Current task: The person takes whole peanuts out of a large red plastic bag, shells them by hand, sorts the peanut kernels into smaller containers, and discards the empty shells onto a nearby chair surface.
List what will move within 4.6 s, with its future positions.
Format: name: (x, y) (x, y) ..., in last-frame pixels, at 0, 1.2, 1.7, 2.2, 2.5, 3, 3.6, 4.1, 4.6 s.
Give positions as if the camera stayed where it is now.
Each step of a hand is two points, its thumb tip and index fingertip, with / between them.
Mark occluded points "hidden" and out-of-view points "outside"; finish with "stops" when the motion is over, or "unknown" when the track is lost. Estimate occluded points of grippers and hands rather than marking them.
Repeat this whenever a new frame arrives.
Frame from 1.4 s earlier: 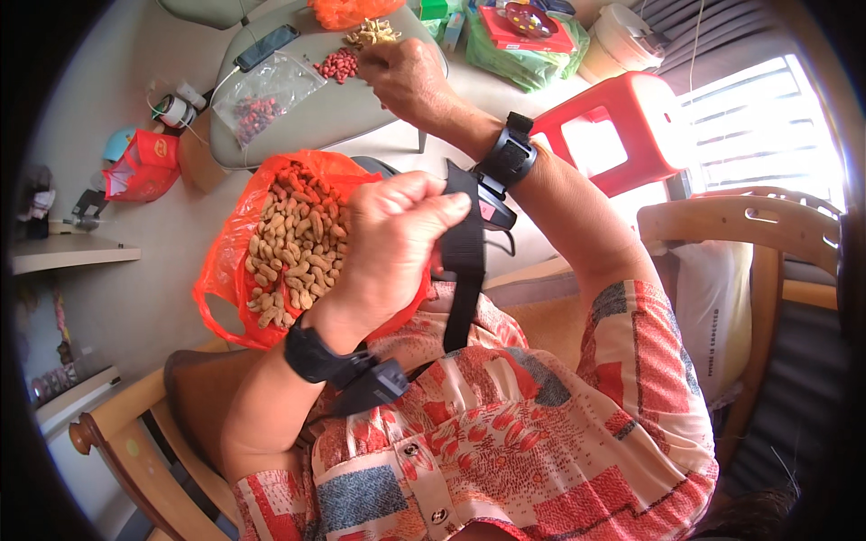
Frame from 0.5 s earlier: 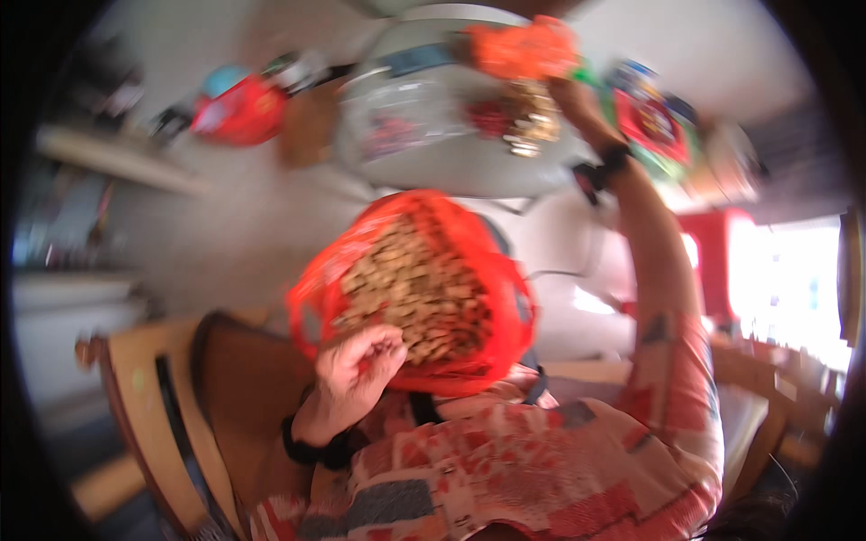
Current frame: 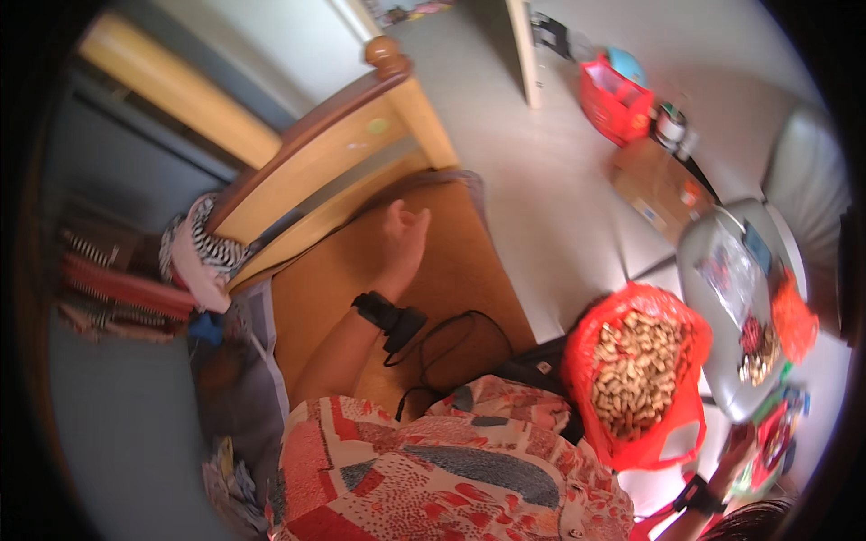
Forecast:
left hand: (438, 217)/(425, 210) (545, 363)/(559, 358) outside (531, 394)/(767, 362) (558, 238)/(571, 236) (529, 335)/(528, 344) (556, 357)/(553, 353) (572, 364)/(582, 351) (526, 372)/(520, 355)

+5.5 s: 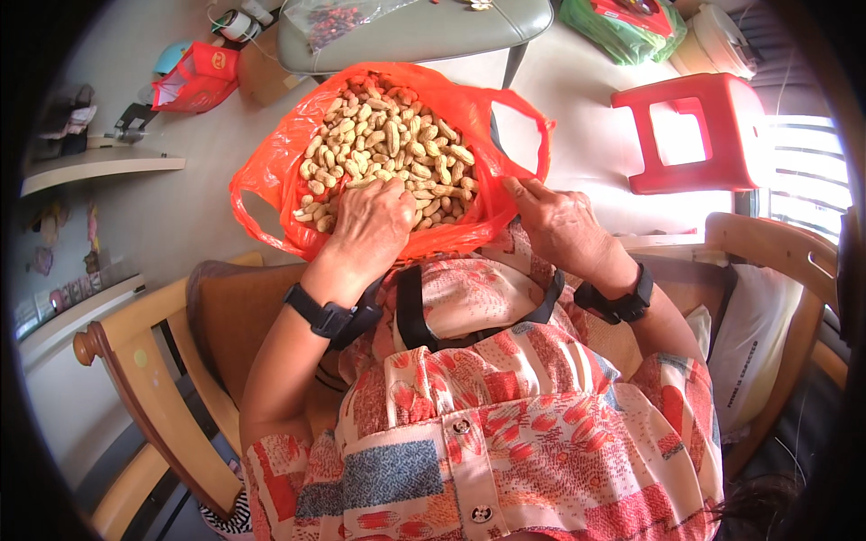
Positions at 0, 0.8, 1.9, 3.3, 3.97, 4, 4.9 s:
peanut pod: hidden (420, 191) (363, 182) (332, 161) (351, 166) (344, 166) (317, 127)
left hand: (401, 205)/(398, 211) (412, 204)/(407, 194) (372, 186)/(371, 191) (312, 160)/(337, 154) (354, 164)/(352, 170) (345, 162)/(346, 171) (288, 137)/(316, 157)
right hand: (529, 217)/(507, 183) (448, 205)/(442, 201) (371, 168)/(366, 185) (352, 208)/(342, 186) (406, 97)/(353, 127) (410, 85)/(356, 116) outside

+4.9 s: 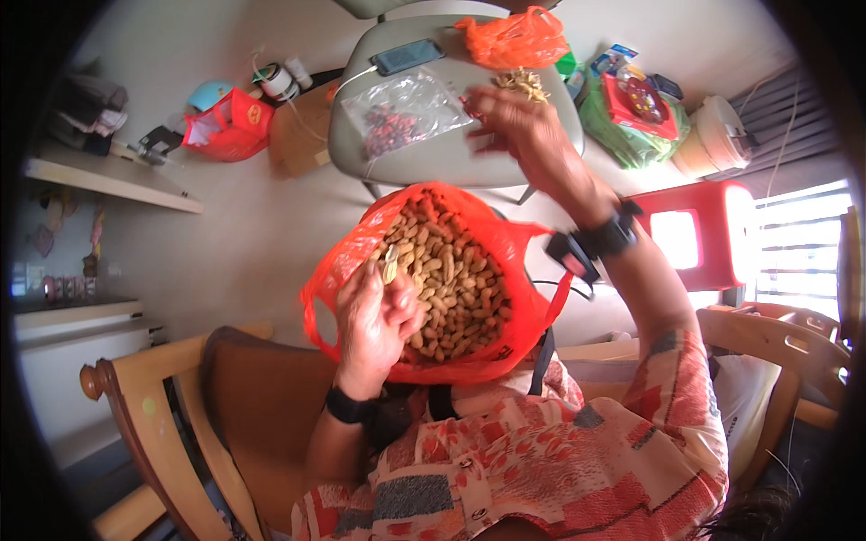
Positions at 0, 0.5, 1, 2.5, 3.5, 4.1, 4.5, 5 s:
peanut pod: (390, 266) hidden hidden (442, 286) (426, 287) (422, 287) (418, 290) (413, 290)
left hand: (364, 272)/(387, 293) (397, 285)/(403, 282) (386, 255)/(390, 243) (441, 295)/(440, 290) (429, 292)/(427, 293) (413, 292)/(421, 299) (413, 297)/(415, 298) (404, 294)/(411, 303)
right hand: (494, 85)/(473, 85) (445, 300)/(426, 281) (437, 258)/(426, 271) (448, 293)/(442, 290) (438, 284)/(429, 293) (441, 273)/(432, 285) (430, 288)/(424, 305) (423, 299)/(421, 300)

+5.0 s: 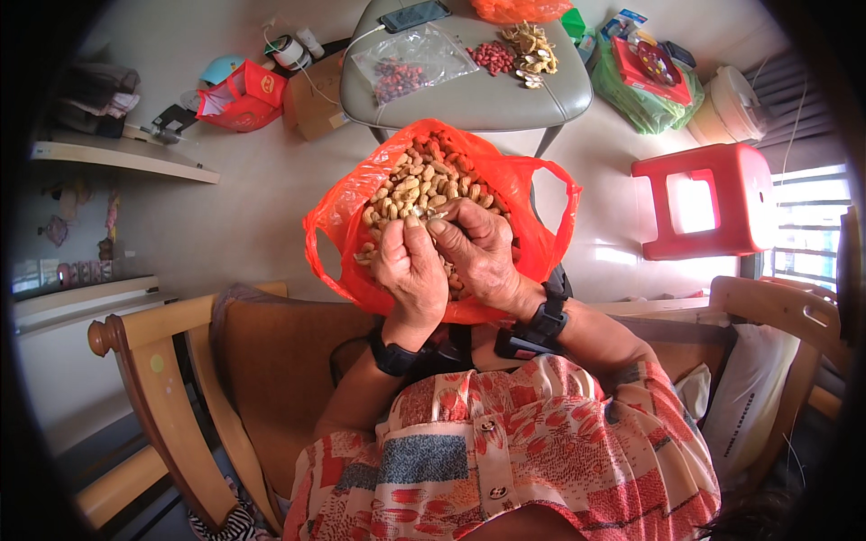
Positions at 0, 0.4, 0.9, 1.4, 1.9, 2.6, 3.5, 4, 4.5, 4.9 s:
large red plastic bag of peanuts: (437, 210) (437, 210) (437, 210) (437, 210) (437, 210) (437, 210) (438, 226) (408, 240) (377, 258) (354, 292)
peanut pod: (422, 216) (409, 207) (409, 252) (415, 281) (425, 281) (432, 340) hidden hidden hidden hidden
left hand: (413, 219)/(421, 231) (403, 210)/(418, 214) (397, 249)/(426, 253) (397, 265)/(417, 278) (408, 266)/(429, 281) (422, 338)/(429, 336) (421, 326)/(415, 308) (398, 333)/(380, 347) (384, 347)/(368, 350) (374, 354)/(357, 356)
right hand: (433, 226)/(431, 227) (432, 244)/(430, 236) (433, 315)/(407, 279) (480, 173)/(470, 167) (479, 176)/(472, 172) (512, 49)/(510, 44) (497, 326)/(489, 314) (560, 189)/(565, 212) (555, 221)/(563, 213) (501, 252)/(501, 259)

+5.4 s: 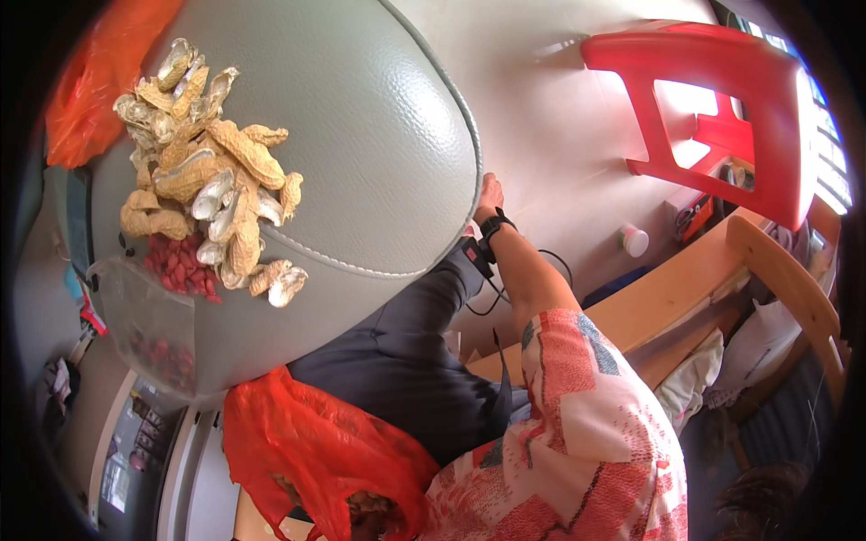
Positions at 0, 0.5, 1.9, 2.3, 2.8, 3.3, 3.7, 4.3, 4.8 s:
large red plastic bag of peanuts: (325, 460) (343, 449) (335, 498) (338, 487) outside outside (334, 497) (345, 474) (367, 538)
left hand: (375, 496)/(368, 498) (376, 492)/(368, 493) (302, 498)/(292, 489) (332, 494)/(329, 489) outside outside (281, 501)/(239, 495) (297, 490)/(289, 485) outside
right hand: (471, 186)/(480, 183) (488, 169)/(493, 171) (434, 502)/(408, 500) (450, 488)/(422, 483) outside/(354, 538) outside outside (385, 517)/(336, 525) outside

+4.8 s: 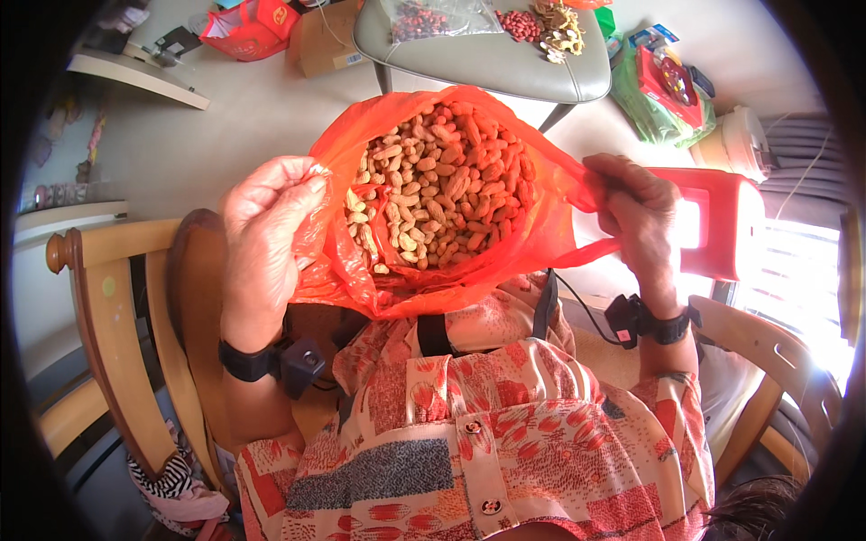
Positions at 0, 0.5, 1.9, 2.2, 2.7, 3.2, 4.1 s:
large red plastic bag of peanuts: (436, 200) (432, 193) (445, 176) (454, 169) (422, 181) (427, 186) (430, 183)
left hand: (315, 183)/(323, 173) (268, 141)/(292, 126) (301, 186)/(316, 136) (443, 279)/(442, 233) (390, 283)/(357, 264) (376, 274)/(362, 264) (386, 216)/(399, 187)
right hand: (615, 196)/(587, 164) (648, 166)/(631, 127) (505, 229)/(483, 197) (467, 298)/(443, 271) (449, 272)/(417, 242) (481, 198)/(455, 174) (470, 293)/(441, 257)

